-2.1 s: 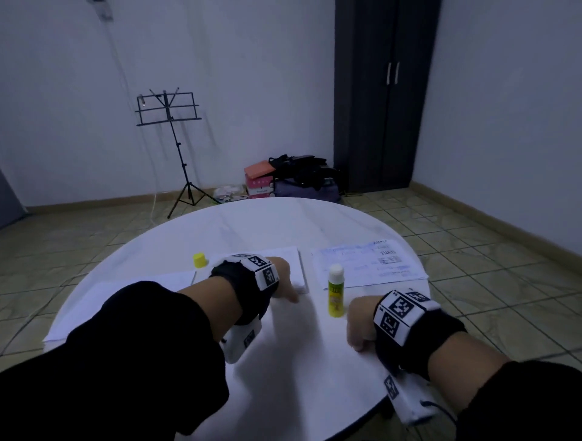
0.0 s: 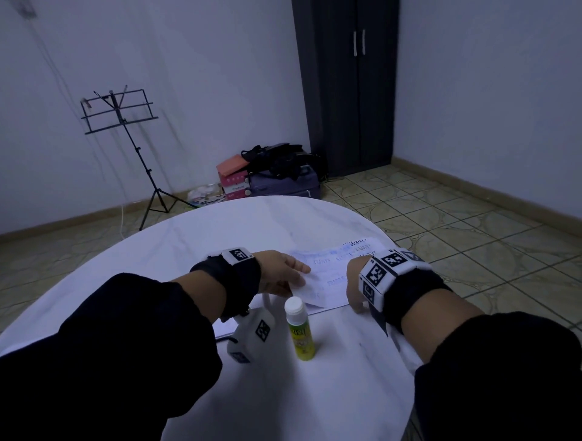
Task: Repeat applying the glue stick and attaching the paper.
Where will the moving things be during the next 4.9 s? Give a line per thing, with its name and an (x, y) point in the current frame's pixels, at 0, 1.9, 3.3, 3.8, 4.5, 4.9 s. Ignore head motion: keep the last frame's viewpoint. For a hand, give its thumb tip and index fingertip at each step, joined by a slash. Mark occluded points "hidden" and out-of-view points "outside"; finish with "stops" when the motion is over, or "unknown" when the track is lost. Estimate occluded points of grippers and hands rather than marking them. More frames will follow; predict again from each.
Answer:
yellow glue stick: (299, 328) (299, 328) (131, 363) (220, 340) outside outside
paper sheet with blue and black stamps: (335, 274) (302, 259) outside outside outside outside
left hand: (298, 287)/(307, 276) (253, 261)/(260, 252) outside outside outside/(123, 434) outside/(158, 409)

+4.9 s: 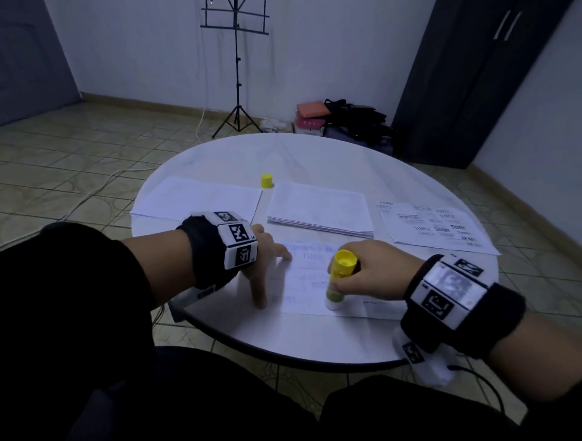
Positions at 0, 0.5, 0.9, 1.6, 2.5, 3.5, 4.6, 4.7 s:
yellow glue stick: (339, 279) (385, 248) (400, 270) (404, 243) (407, 238) stops
paper sheet with blue and black stamps: (326, 280) (335, 280) (284, 277) stops
blank white paper sheet: (198, 202) (198, 202) (198, 202) (198, 202) (209, 205) (200, 193) (204, 167) (218, 170)
left hand: (266, 310)/(290, 253) (264, 311)/(307, 255) (264, 309)/(305, 255) (263, 291)/(298, 249) (179, 218)/(171, 207) unknown
right hand: (329, 285)/(331, 274) (372, 251)/(384, 253) (412, 283)/(408, 264) (397, 267)/(405, 248) (232, 210)/(249, 199) (224, 204)/(235, 201) (240, 170)/(257, 176) (259, 176)/(276, 175)

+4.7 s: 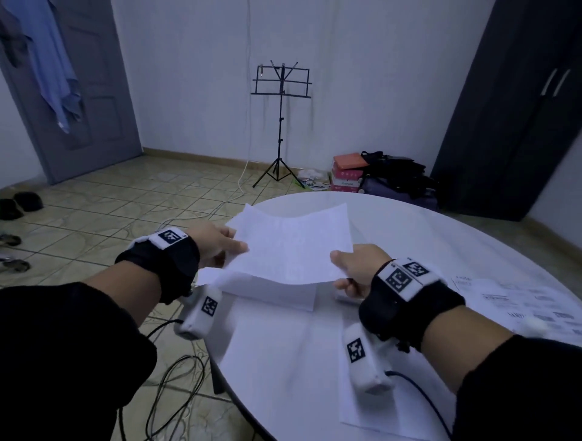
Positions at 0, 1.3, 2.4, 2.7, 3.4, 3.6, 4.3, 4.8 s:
blank white paper sheet: (289, 246) (430, 386) (428, 382) (424, 388) (422, 388) (414, 400) (408, 398) (403, 365)
left hand: (244, 253)/(243, 249) (360, 394)/(367, 374) (354, 402)/(363, 369) (347, 406)/(360, 365) (362, 415)/(358, 320) (340, 419)/(350, 327) (369, 392)/(352, 302) (339, 340)/(362, 319)
right hand: (333, 254)/(346, 250) (496, 440)/outside outside/(524, 438) outside/(482, 391) outside/(487, 402) outside/(473, 402) outside/(457, 359) (466, 406)/(458, 396)

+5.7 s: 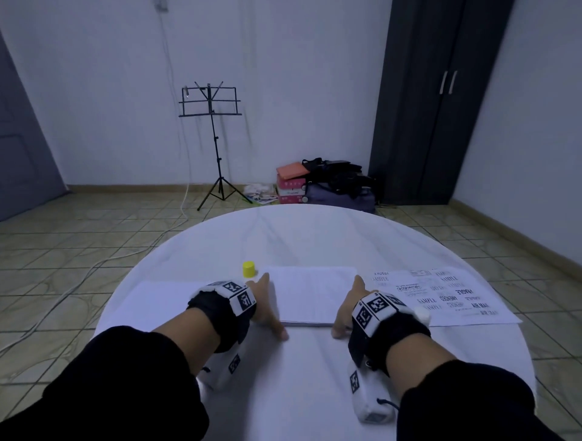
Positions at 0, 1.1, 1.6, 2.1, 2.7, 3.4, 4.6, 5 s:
blank white paper sheet: (309, 294) (363, 306) stops
paper sheet with black stamped words: (441, 296) (441, 296) (441, 296) (429, 290) (432, 290) (429, 286) (447, 288) (454, 286)
left hand: (288, 334)/(263, 274) (378, 308)/(363, 286) (392, 296)/(375, 263) (396, 292)/(397, 255) (403, 290)/(404, 289) (411, 291)/(401, 287) (398, 291)/(408, 287) (394, 297)/(402, 287)
right hand: (338, 328)/(368, 274) (446, 360)/(454, 360) (422, 316)/(429, 320) (425, 317)/(430, 311) (428, 326)/(437, 314) (431, 326)/(423, 312) (447, 314)/(427, 311) unknown

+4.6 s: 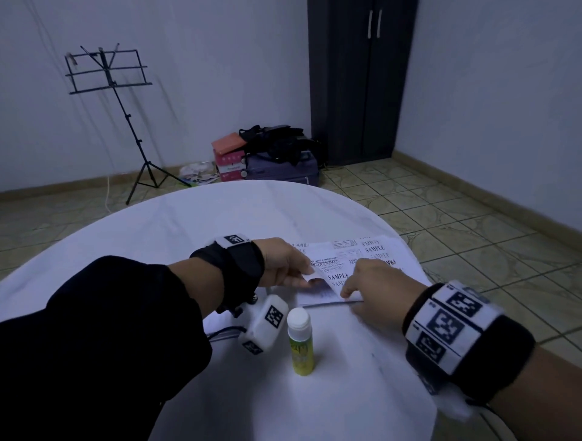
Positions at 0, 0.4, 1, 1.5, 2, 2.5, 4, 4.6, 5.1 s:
yellow glue stick: (301, 342) (301, 342) (301, 342) (301, 342) (298, 332) (128, 374) outside (259, 373) (296, 335)
paper sheet with black stamped words: (353, 265) (363, 259) (330, 244) (207, 303) (213, 396) (207, 402) (239, 387) (243, 381) (235, 400)
left hand: (304, 276)/(312, 270) (301, 284)/(311, 269) (262, 262)/(275, 238) (107, 353)/(140, 308) outside/(121, 409) outside outside/(148, 395) outside/(163, 393) outside/(156, 403)

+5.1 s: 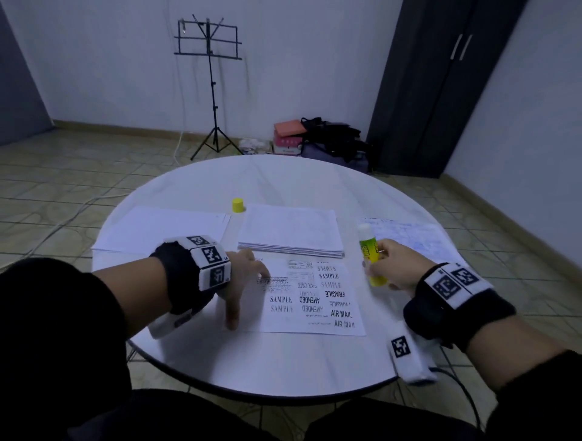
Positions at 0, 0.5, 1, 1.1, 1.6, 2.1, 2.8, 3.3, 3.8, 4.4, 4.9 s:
blank white paper sheet: (164, 230) (164, 230) (164, 230) (164, 230) (162, 229) (160, 225) (147, 216) (185, 198) (294, 287) (293, 296) (291, 295)
left hand: (233, 330)/(266, 276) (233, 334)/(265, 277) (166, 250)/(159, 220) (155, 239)/(142, 225) (151, 252)/(129, 237) (158, 252)/(136, 242) (134, 233)/(97, 205) (136, 214)/(132, 178) (243, 298)/(252, 287) (241, 301)/(252, 295) (238, 304)/(248, 306)
right hand: (365, 270)/(365, 254) (363, 288)/(395, 268) (236, 261)/(252, 259) (211, 240)/(229, 240) (182, 241)/(209, 228) (182, 234)/(205, 225) (183, 242)/(181, 240) (235, 223)/(248, 221) (348, 313)/(366, 312) (343, 324)/(361, 316) (340, 329)/(357, 322)

